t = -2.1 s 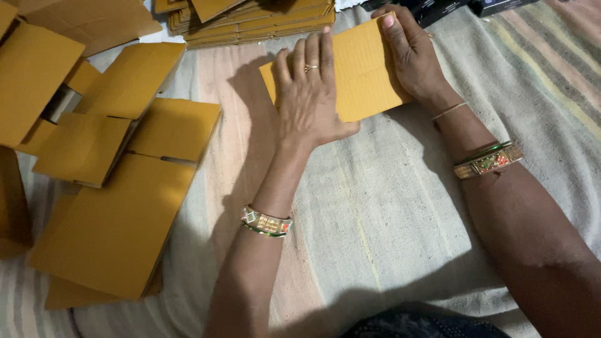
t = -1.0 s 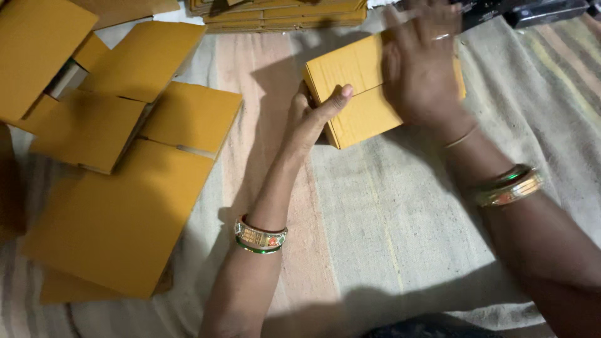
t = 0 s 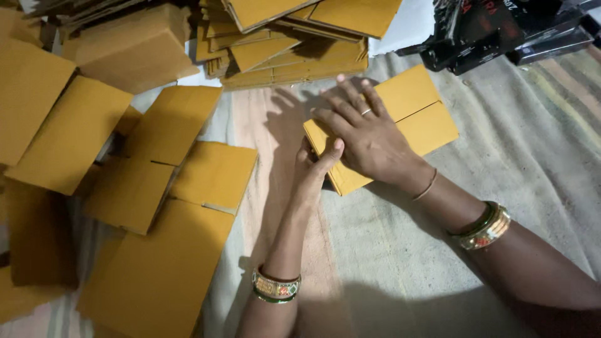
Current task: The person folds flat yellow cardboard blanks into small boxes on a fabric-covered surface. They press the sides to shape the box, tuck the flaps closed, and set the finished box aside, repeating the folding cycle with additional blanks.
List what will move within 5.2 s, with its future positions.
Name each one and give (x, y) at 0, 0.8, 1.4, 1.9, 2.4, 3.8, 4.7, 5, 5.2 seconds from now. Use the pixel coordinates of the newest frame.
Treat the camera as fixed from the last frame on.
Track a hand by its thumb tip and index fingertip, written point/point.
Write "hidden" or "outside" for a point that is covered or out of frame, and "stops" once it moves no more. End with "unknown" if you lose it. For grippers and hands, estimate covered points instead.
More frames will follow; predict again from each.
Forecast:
small yellow cardboard box: (383, 128) (373, 133) (365, 127) (356, 131) (359, 129) (367, 129) (368, 126) (375, 125) (374, 126)
left hand: (339, 142)/(329, 124) (336, 147)/(313, 123) (387, 169)/(338, 88) (412, 150)/(388, 71) (386, 163)/(330, 92) (328, 133)/(315, 121) (330, 130)/(318, 119) (333, 132)/(315, 119) (348, 130)/(298, 113)
right hand: (340, 134)/(326, 107) (413, 62)/(396, 77) (403, 64)/(390, 74) (401, 66)/(388, 79) (396, 65)/(390, 76) (400, 79)/(398, 68) (406, 73)/(404, 58) (429, 61)/(410, 57) (416, 66)/(398, 68)

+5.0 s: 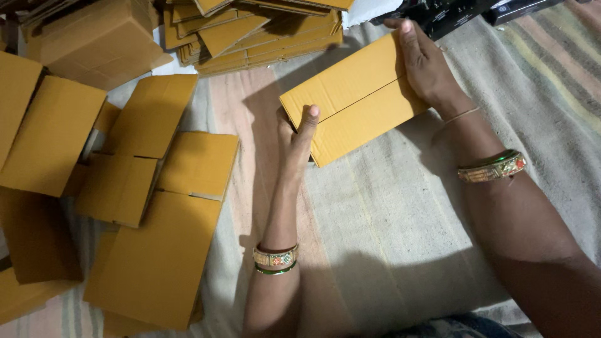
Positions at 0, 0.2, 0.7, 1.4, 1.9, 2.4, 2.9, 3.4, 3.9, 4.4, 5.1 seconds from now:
small yellow cardboard box: (357, 100) (355, 100) (343, 102) (348, 99) (353, 99) (356, 96) (357, 95) (357, 95) (362, 92) (363, 98) (377, 109)
left hand: (314, 110)/(297, 98) (328, 107)/(279, 93) (410, 114)/(379, 25) (362, 138)/(304, 70) (318, 117)/(301, 101) (314, 113)/(312, 104) (316, 111)/(309, 106) (315, 110)/(307, 101) (337, 121)/(308, 96) (344, 122)/(314, 95) (358, 133)/(369, 127)
right hand: (405, 27)/(388, 25) (393, 34)/(377, 37) (391, 27)/(376, 32) (383, 32)/(375, 35) (391, 32)/(378, 39) (313, 108)/(302, 78) (383, 43)/(384, 14) (336, 85)/(324, 57) (375, 46)/(369, 39) (376, 40)/(368, 48) (410, 53)/(407, 54)

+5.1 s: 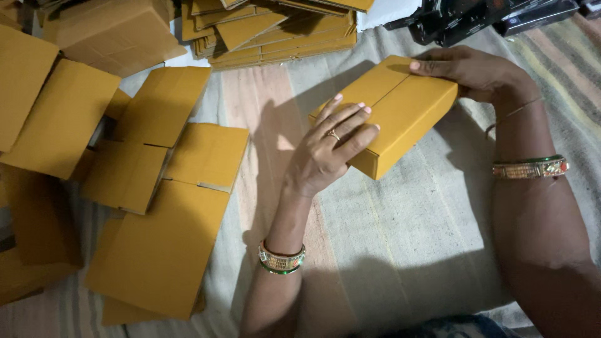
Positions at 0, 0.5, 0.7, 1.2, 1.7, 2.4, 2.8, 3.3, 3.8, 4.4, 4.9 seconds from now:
small yellow cardboard box: (385, 113) (377, 112) (375, 117) (359, 120) (357, 121) (366, 114) (361, 98) (368, 104) (362, 111) (369, 105) (356, 107)
left hand: (365, 135)/(377, 129) (355, 149)/(365, 119) (389, 191)/(357, 135) (429, 111)/(375, 53) (422, 109)/(369, 52) (378, 157)/(320, 98) (329, 116)/(303, 102) (333, 123)/(318, 105) (339, 130)/(325, 107) (350, 129)/(306, 88) (425, 110)/(395, 27)
right hand: (419, 59)/(415, 62) (406, 62)/(390, 57) (399, 68)/(385, 58) (393, 69)/(379, 59) (392, 65)/(378, 59) (393, 65)/(379, 57) (404, 51)/(388, 39) (334, 107)/(325, 80) (365, 65)/(363, 41) (397, 42)/(382, 46) (401, 39)/(385, 35)

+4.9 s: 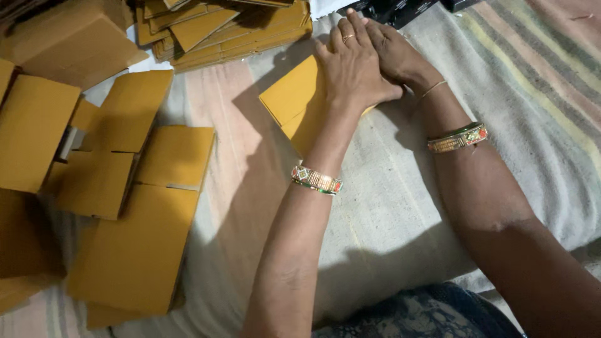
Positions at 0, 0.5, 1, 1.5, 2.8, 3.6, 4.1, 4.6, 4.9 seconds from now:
small yellow cardboard box: (325, 96) (325, 93) (330, 91) (330, 94) (359, 81) (363, 82) (359, 87) (190, 54) hidden
left hand: (392, 92)/(353, 12) (373, 109)/(316, 46) (322, 103)/(255, 82) (305, 105)/(293, 89) (329, 122)/(307, 86) (319, 126)/(303, 89) (321, 122)/(304, 91) (213, 149)/(157, 91) (143, 172)/(156, 92)
right hand: (359, 23)/(346, 21) (350, 30)/(345, 37) (356, 28)/(349, 34) (334, 48)/(332, 24) (329, 68)/(342, 70) (327, 57)/(338, 52) (375, 8)/(372, 22) outside outside

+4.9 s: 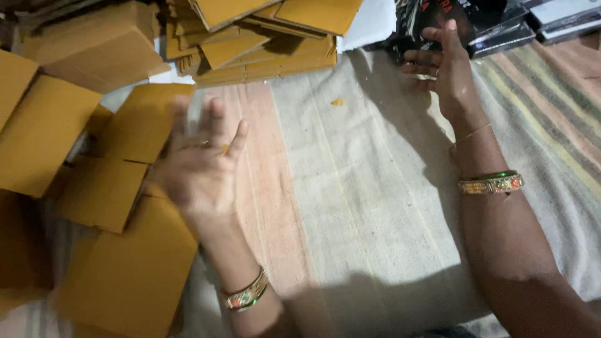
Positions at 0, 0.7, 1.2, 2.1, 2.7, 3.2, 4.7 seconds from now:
yellow cardboard box blank: (141, 235) (142, 243) (279, 131) (385, 130) (379, 100) (360, 111) (359, 113)
left hand: (159, 187)/(179, 107) (198, 156)/(223, 142) (368, 137)/(390, 149) (316, 140)/(307, 123) (313, 160)/(274, 98) (310, 162)/(277, 98) (307, 121)/(266, 85)
right hand: (453, 27)/(425, 32) (403, 51)/(394, 52) (350, 109)/(348, 88) (450, 70)/(463, 77) (476, 34)/(458, 41) (413, 65)/(406, 49) (441, 31)/(427, 37)

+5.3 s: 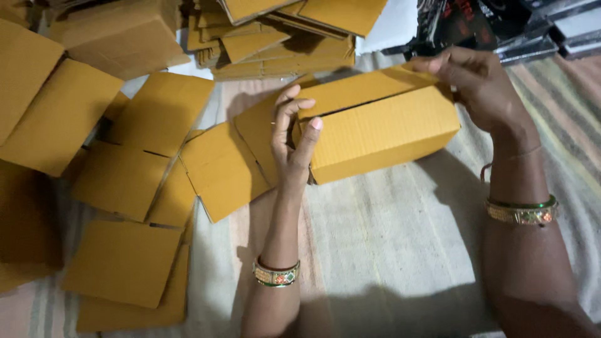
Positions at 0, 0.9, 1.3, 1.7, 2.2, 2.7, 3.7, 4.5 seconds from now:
left hand: (317, 123)/(310, 107) (325, 120)/(320, 88) (316, 125)/(315, 93) (330, 119)/(323, 96) (329, 117)/(322, 97) (331, 114)/(324, 96) (321, 117)/(324, 92) (371, 113)/(311, 81)
right hand: (431, 67)/(428, 76) (336, 130)/(328, 95) (411, 88)/(418, 54) (344, 131)/(334, 96) (393, 95)/(400, 62) (382, 98)/(381, 63) (403, 91)/(404, 58) (403, 89)/(406, 53)

